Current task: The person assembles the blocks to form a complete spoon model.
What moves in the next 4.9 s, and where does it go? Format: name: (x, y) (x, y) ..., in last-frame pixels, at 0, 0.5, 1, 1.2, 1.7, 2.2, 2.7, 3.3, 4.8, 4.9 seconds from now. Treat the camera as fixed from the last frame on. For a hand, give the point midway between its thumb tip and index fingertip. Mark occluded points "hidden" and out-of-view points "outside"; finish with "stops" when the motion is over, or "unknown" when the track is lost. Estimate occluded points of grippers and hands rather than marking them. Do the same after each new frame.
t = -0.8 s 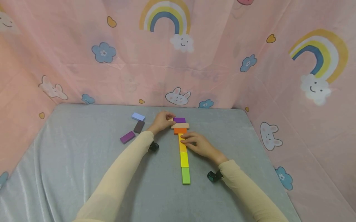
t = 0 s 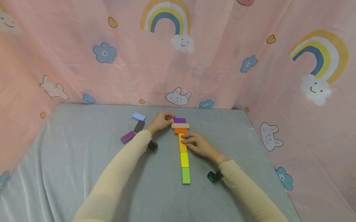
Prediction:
dark purple block: (128, 137) (128, 137) (128, 137) (128, 137) (128, 137) (128, 137) (128, 137) (129, 138) (159, 127) (162, 125)
left hand: (179, 119) (174, 115) (146, 121) (138, 128) (131, 137) (130, 140) (130, 140) (130, 139) (160, 128) (164, 126)

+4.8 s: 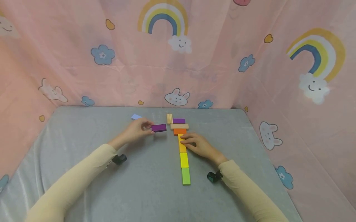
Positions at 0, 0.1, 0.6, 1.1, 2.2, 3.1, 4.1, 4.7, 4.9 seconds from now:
dark purple block: (159, 128) (161, 126) (172, 117) (177, 114) stops
left hand: (160, 129) (163, 127) (173, 118) (178, 115) (180, 115) (180, 115) (180, 115) (178, 112) (177, 110)

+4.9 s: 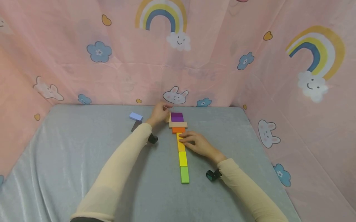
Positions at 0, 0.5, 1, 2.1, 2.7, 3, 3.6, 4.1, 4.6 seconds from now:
left hand: (175, 108) (166, 107) (147, 114) (141, 124) stops

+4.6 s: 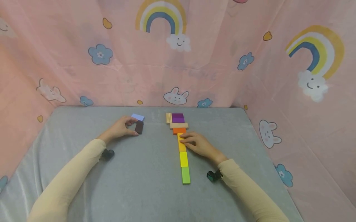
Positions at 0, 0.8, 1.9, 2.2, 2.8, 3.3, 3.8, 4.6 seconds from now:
dark brown block: (139, 127) (147, 123) (176, 115) (182, 116) (186, 116) stops
left hand: (143, 127) (152, 123) (181, 116) (186, 116) (190, 116) stops

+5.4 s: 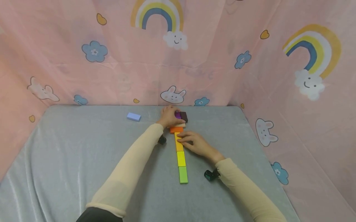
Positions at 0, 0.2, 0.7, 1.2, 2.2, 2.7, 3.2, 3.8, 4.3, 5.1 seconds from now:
left hand: (188, 116) (187, 116) (188, 116) (187, 116) (154, 111) (137, 113) (135, 115) (135, 116) (135, 116) (138, 116)

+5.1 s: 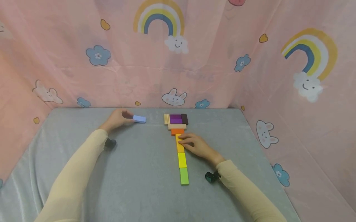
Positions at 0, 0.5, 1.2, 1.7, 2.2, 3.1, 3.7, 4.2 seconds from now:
light blue block: (140, 119) (149, 115) (168, 108) (176, 110) stops
left hand: (140, 118) (150, 113) (169, 108) (177, 110) (176, 110) (176, 111) (173, 110) unknown

